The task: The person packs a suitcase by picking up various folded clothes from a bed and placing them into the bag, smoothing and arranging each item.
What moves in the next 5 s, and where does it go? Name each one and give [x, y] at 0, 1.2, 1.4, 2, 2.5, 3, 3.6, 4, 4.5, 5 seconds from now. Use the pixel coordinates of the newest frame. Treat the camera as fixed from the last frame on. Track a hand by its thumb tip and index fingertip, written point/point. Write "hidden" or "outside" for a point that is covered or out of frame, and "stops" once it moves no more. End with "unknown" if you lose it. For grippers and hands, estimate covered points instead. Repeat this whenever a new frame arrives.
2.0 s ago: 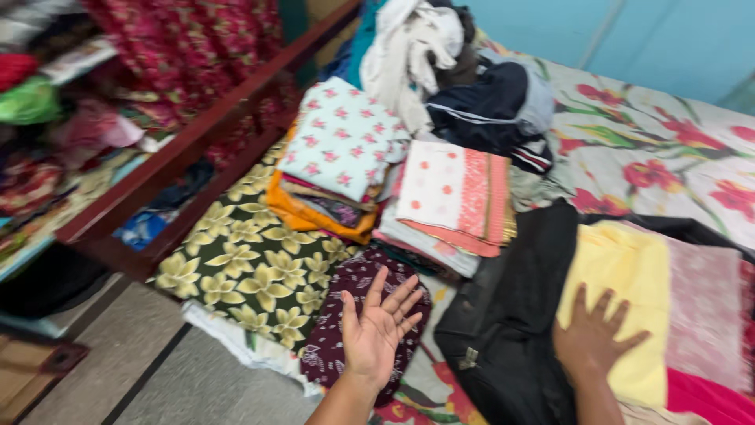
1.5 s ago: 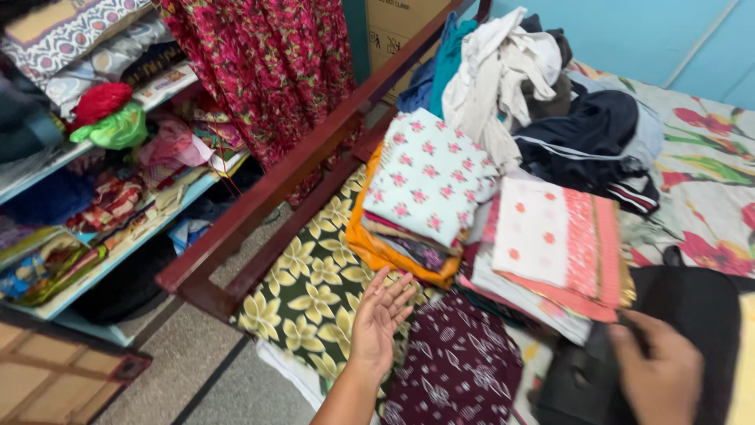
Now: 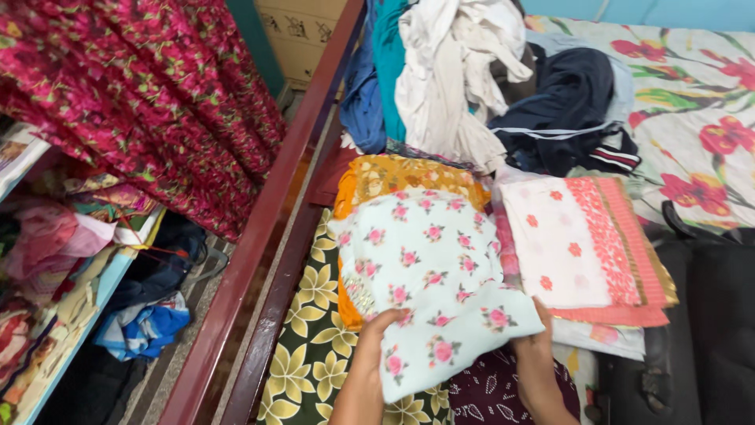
pale blue rose-print garment: [431, 283] outside outside outside outside outside outside outside outside outside
left hand: [406, 313]/[407, 302] outside outside outside [740, 307]/[723, 285] outside/[732, 293] outside/[737, 336] outside outside outside
right hand: [516, 324]/[528, 299] outside outside outside outside outside [684, 319]/[674, 288] outside outside outside

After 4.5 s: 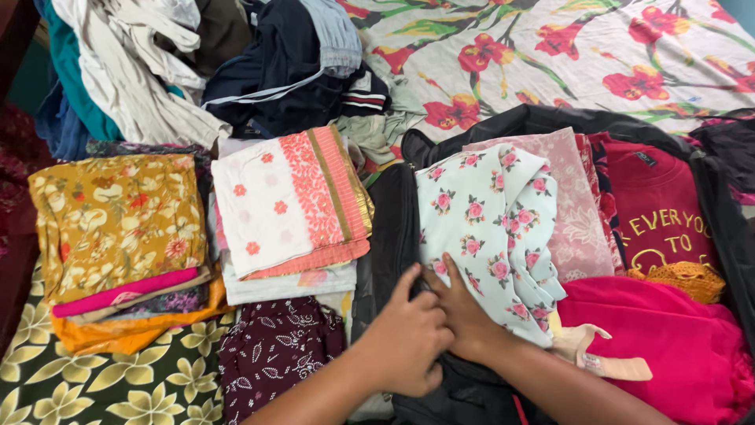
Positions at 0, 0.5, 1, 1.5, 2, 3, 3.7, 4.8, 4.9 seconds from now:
pale blue rose-print garment: [486, 236] [485, 275] [480, 263] [487, 257] [515, 224] hidden hidden [483, 234] [483, 234]
mustard floral garment: [120, 224] [120, 224] [120, 224] [120, 224] [120, 224] [120, 224] [125, 232] [301, 358] [327, 356]
left hand: [435, 367]/[432, 344] [483, 206]/[475, 183] [478, 188]/[431, 188] [495, 275]/[453, 223] [331, 339]/[297, 300] [149, 340]/[152, 326] [88, 299]/[149, 266] [276, 400]/[290, 347] [301, 402]/[314, 346]
right hand: [422, 331]/[415, 318] [467, 192]/[477, 157] [455, 209]/[457, 187] [445, 183]/[462, 157] [462, 233]/[465, 190] [215, 274]/[190, 252] [212, 259]/[205, 261] [355, 403]/[342, 304] [393, 424]/[383, 308]

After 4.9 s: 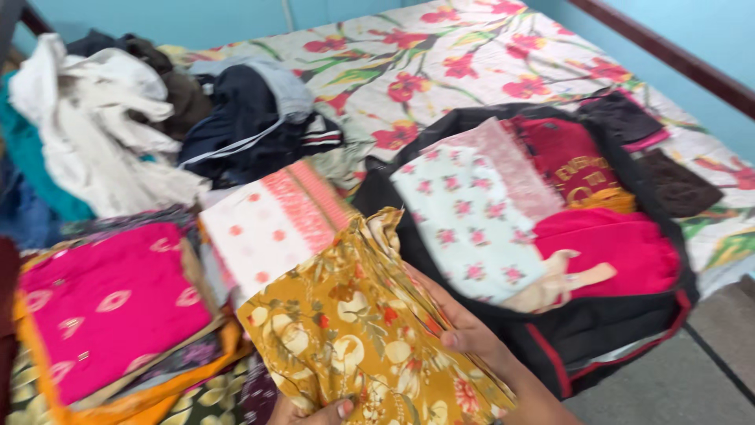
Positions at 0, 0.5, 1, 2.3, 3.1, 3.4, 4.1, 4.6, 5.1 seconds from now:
mustard floral garment: [366, 331] [583, 250] [554, 164] [537, 169] [562, 148] [538, 159] [545, 170] [541, 176] [553, 177]
left hand: [346, 403]/[340, 352] [548, 271]/[518, 234] [528, 172]/[483, 148] [565, 166]/[555, 155] [606, 167]/[592, 147] [612, 193]/[597, 166] [587, 160]/[568, 128] [578, 145]/[562, 124] [553, 146]/[525, 121]
right hand: [445, 337]/[399, 275] [640, 270]/[616, 211] [593, 161]/[584, 135] [610, 172]/[613, 162] [623, 178]/[627, 163] [616, 165]/[621, 162] [588, 129]/[594, 107] [582, 125]/[584, 112] [567, 255]/[569, 210]

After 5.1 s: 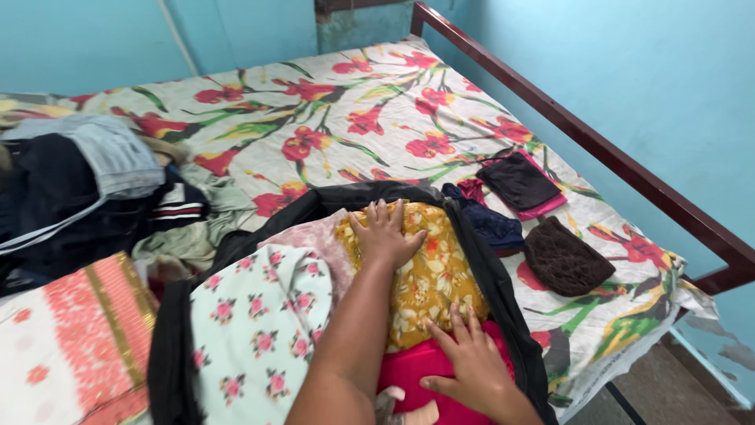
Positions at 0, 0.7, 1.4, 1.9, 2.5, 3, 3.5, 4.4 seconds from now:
mustard floral garment: [419, 272] [428, 241] stops
bright pink patterned top: hidden outside outside outside outside outside outside [357, 275]
left hand: [423, 232]/[396, 200] outside/[308, 369] outside outside outside outside outside [313, 320]/[282, 263]
right hand: [423, 378]/[431, 316] [424, 346]/[438, 303] outside outside outside outside outside [416, 284]/[404, 251]

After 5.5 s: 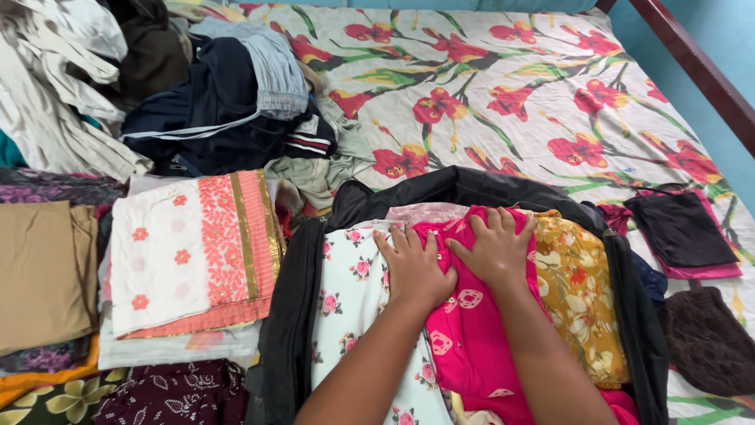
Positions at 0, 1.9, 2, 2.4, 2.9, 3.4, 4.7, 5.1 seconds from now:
bright pink patterned top: [478, 307] [473, 246] stops
white cloth with coral and gold border: [192, 254] [192, 254] [192, 254] [184, 262] [222, 251] [218, 229] outside [539, 411]
left hand: [453, 271]/[429, 232] [189, 372]/[180, 346] [164, 360]/[165, 338] [183, 303]/[190, 285] [145, 306]/[169, 289] [144, 309]/[164, 294] outside/[439, 343] outside

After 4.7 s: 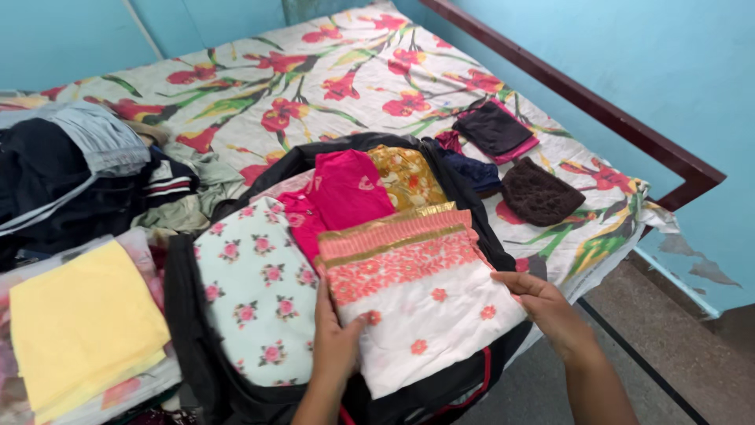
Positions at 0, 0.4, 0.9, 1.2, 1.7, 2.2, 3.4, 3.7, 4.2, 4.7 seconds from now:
white cloth with coral and gold border: [415, 295] [397, 269] [399, 271] [417, 270] [427, 278] [418, 284] [413, 286] [434, 282] [424, 283] [435, 277]
left hand: [368, 316]/[325, 267] [482, 351]/[440, 280] [450, 278]/[455, 277] [485, 330]/[480, 299] [477, 338]/[476, 323] [488, 347]/[490, 317] [489, 270]/[483, 258] [451, 355]/[468, 309] [440, 389]/[466, 317] [416, 397]/[419, 353]
right hand: [517, 294]/[498, 271] [465, 301]/[461, 259] [481, 339]/[492, 321] [504, 357]/[513, 334] [513, 344]/[519, 329] [509, 342]/[517, 328] [494, 365]/[511, 331] [463, 409]/[472, 385] [463, 424]/[467, 409] [456, 392]/[461, 378]

